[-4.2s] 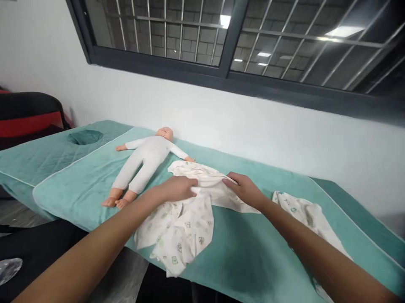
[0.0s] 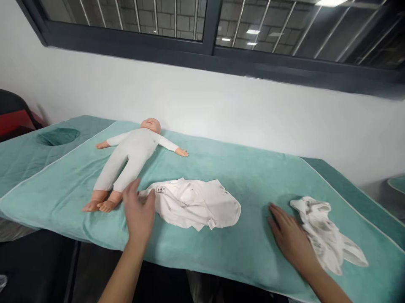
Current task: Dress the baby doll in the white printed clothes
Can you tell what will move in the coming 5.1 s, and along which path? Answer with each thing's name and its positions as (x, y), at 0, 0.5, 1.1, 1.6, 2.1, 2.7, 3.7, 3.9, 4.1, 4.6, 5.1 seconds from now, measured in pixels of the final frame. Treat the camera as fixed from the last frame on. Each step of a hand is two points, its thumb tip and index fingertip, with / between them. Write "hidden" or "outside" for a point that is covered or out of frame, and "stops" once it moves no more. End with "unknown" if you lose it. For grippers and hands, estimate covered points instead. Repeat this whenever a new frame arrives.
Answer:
white printed baby shirt: (196, 203) (189, 210) (184, 236) (216, 224) (231, 233) (210, 186) (214, 192) (210, 195) (211, 193) (209, 191) (206, 190)
left hand: (155, 187)/(145, 179) (167, 206)/(173, 202) (137, 217)/(159, 204) (124, 201)/(144, 178) (148, 202)/(152, 197) (187, 160)/(184, 153) (168, 177)/(167, 177) unknown
right hand: (267, 220)/(265, 208) (202, 215)/(198, 193) (216, 214)/(206, 208) (281, 188)/(281, 187) (302, 196)/(314, 207) (235, 163)/(238, 156) (256, 186)/(258, 187) (256, 178)/(258, 184) (264, 174)/(264, 178) (236, 185)/(231, 181) (212, 171)/(216, 166)

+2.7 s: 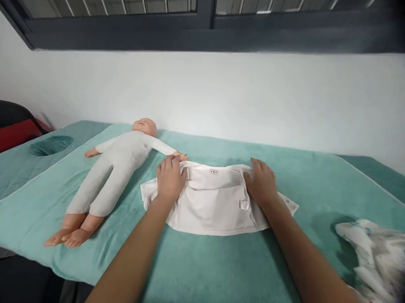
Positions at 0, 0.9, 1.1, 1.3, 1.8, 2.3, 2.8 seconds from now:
white printed baby shirt: (214, 202) (218, 214) (216, 210) (216, 211) (212, 212) (208, 208) (205, 206)
left hand: (183, 169)/(180, 159) (155, 195)/(156, 194) unknown
right hand: (247, 170)/(250, 159) (279, 203)/(282, 203) (277, 190)/(280, 197) (288, 184)/(289, 188) (249, 203)/(242, 197) (217, 181)/(222, 173) (199, 190)/(201, 178)

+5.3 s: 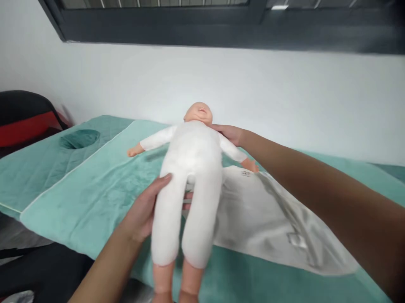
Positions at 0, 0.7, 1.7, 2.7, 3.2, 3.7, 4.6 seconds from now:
baby doll: (193, 160) (286, 217) (277, 217) (273, 206) (239, 196) (236, 192) (231, 195)
white printed baby shirt: (266, 215) (266, 215) (257, 217) (337, 237) (331, 244) (293, 226) (308, 229)
left hand: (175, 178)/(184, 177) (246, 218)/(240, 208) (257, 190)/(252, 186) (306, 188)/(290, 181) (290, 185)/(296, 182) (278, 174)/(283, 175) (269, 179)/(273, 181)
right hand: (200, 130)/(197, 139) (290, 176)/(285, 165) (246, 181)/(245, 181) unknown

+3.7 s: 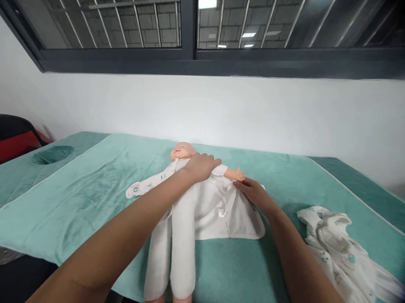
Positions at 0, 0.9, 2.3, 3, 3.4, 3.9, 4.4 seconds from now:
baby doll: (180, 187) (176, 190) (189, 196) (189, 196) (194, 184) stops
white printed baby shirt: (218, 209) (222, 207) (188, 190) (183, 196) (191, 181) (194, 181) (194, 181)
white printed baby pants: (339, 251) (339, 251) (339, 251) (339, 251) (339, 251) (339, 251) (329, 272)
left hand: (207, 168)/(214, 169) (200, 173)/(205, 174) (167, 190)/(169, 184) (153, 204)/(158, 195) (178, 185)/(181, 173) (175, 182)/(176, 177) (170, 209)/(172, 205)
right hand: (232, 183)/(232, 187) (245, 184)/(242, 177) (213, 198)/(215, 193) (222, 200)/(222, 200) (211, 184)/(213, 174) (271, 219)/(269, 209) (301, 268)/(301, 270)

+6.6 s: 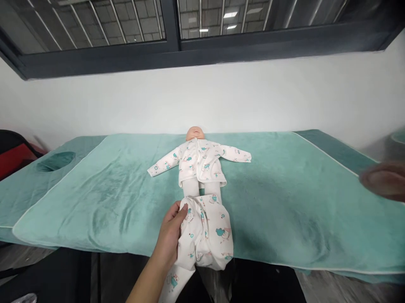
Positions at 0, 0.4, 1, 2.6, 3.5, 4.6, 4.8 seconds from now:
white printed baby pants: (204, 234) (205, 242) (210, 230) (218, 258) (216, 228) (210, 202) (207, 203)
left hand: (189, 206)/(187, 203) (197, 218)/(199, 219) (209, 188)/(206, 189) (211, 237)/(216, 230) (218, 194)/(220, 195) (196, 168)/(195, 177) (192, 171)/(194, 166)

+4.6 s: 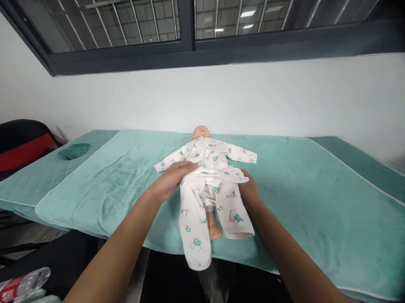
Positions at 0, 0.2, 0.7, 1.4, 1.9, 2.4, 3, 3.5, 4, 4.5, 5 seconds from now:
white printed baby shirt: (206, 153) (206, 153) (206, 153) (206, 153) (206, 153) (206, 153) (206, 153) (197, 155) (201, 161) stops
white printed baby pants: (212, 202) (210, 203) (204, 206) (207, 216) (210, 224) (211, 241) (197, 218) (201, 219) (201, 219) (200, 223) (200, 222)
left hand: (200, 167)/(199, 175) (196, 169)/(199, 165) (199, 168)/(201, 166) (196, 191)/(203, 196) (188, 195)/(197, 193) (186, 235)/(191, 232) (184, 184)/(180, 187) (198, 173)/(195, 167) (153, 167)/(156, 169) (184, 195)/(183, 192) (183, 188)/(187, 186)
right hand: (228, 178)/(230, 175) (227, 182)/(230, 177) (203, 184)/(202, 180) (198, 178)/(195, 178) (192, 207)/(193, 205) (193, 230)/(209, 214) (194, 200)/(200, 202) (207, 172)/(206, 172) (260, 177)/(265, 176) (216, 206)/(218, 199) (218, 202)/(219, 201)

